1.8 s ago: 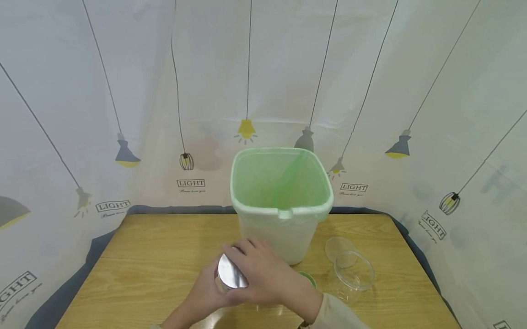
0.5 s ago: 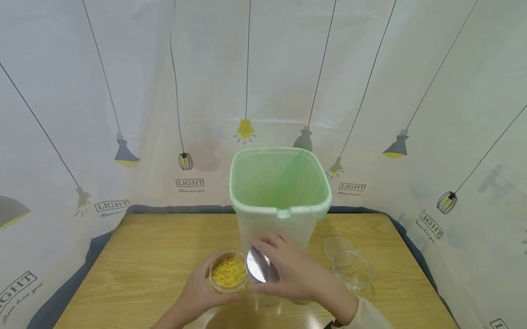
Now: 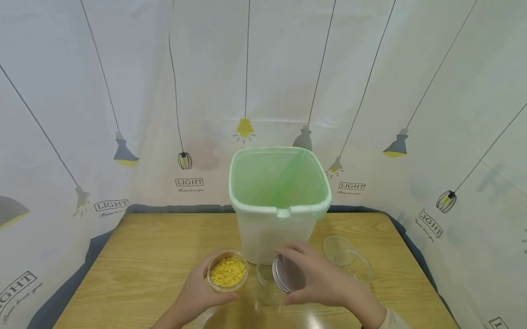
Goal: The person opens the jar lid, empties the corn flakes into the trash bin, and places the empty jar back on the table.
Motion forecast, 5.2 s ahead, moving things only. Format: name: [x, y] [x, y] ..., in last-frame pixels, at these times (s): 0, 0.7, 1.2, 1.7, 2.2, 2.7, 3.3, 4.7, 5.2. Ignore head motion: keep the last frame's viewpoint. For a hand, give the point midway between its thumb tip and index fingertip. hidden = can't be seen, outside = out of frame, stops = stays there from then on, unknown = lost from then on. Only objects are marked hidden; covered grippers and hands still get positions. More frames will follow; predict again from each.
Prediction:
clear plastic jar: [227, 274] [226, 273] [227, 274] [227, 275] [227, 275] [226, 274] [224, 273] [205, 250] [197, 235]
silver metal jar lid: [288, 274] [306, 288] [301, 309] [301, 313] [304, 315] [305, 319] stops
left hand: [236, 265] [236, 265] [237, 265] [238, 266] [236, 266] [236, 266] [233, 266] [215, 242] [207, 229]
right hand: [278, 269] [296, 284] [292, 301] [298, 301] [298, 307] [298, 310] [298, 309] [316, 238] [328, 202]

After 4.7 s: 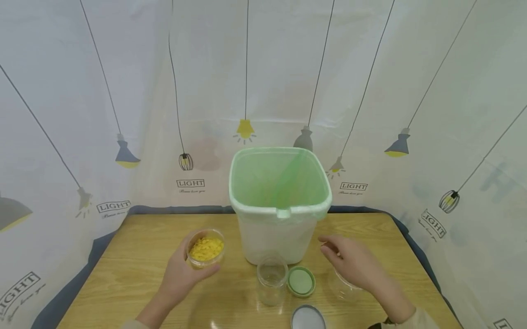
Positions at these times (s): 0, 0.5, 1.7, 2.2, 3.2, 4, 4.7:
clear plastic jar: [206, 250] [197, 236] [212, 173] [222, 164] [239, 161] stops
left hand: [216, 242] [208, 229] [221, 171] [228, 165] [241, 157] stops
right hand: [317, 239] [329, 202] [316, 196] stops

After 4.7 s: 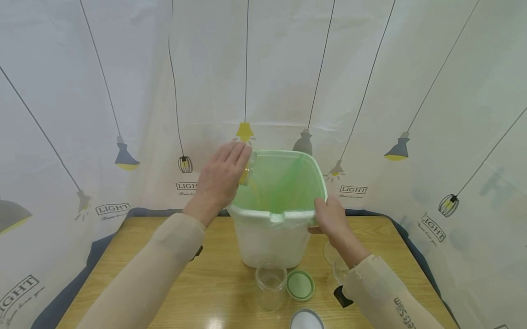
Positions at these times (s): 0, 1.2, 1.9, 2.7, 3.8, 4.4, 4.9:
clear plastic jar: [242, 166] [243, 168] [244, 169] [243, 167] [243, 169] [240, 166] [229, 168]
left hand: [243, 159] [244, 161] [247, 164] [248, 159] [248, 160] [243, 159] [233, 166]

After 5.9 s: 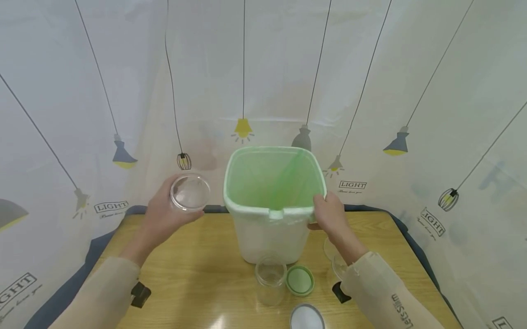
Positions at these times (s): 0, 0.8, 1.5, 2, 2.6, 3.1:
clear plastic jar: [190, 194] [199, 239] [219, 274] [239, 305] [254, 317] [262, 319]
left hand: [200, 192] [208, 236] [226, 268] [243, 295] [256, 305] [262, 309]

